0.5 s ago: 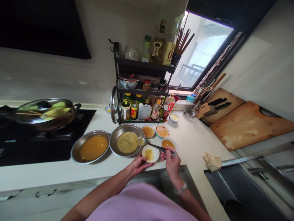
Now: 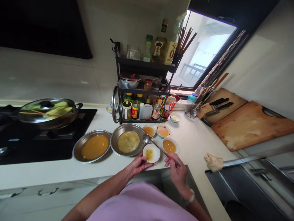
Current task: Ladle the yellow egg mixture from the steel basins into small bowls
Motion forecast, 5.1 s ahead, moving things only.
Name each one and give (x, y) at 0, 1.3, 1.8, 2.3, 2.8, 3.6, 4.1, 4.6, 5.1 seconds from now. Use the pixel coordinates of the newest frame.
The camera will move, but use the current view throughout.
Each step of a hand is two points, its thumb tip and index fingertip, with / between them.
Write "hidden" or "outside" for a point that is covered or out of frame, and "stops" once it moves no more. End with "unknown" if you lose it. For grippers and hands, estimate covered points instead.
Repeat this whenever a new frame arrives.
steel ladle: (159, 149) (169, 156) (149, 146) (167, 154) (169, 163) (168, 156) (147, 145) (169, 152) (172, 162)
right hand: (171, 160)/(167, 156) (185, 158)/(184, 159) (160, 151)/(157, 148) (181, 164)/(176, 160) (183, 172)/(179, 169) (183, 157)/(182, 158) (157, 150)/(154, 148) (184, 163)/(180, 160) (185, 176)/(179, 172)

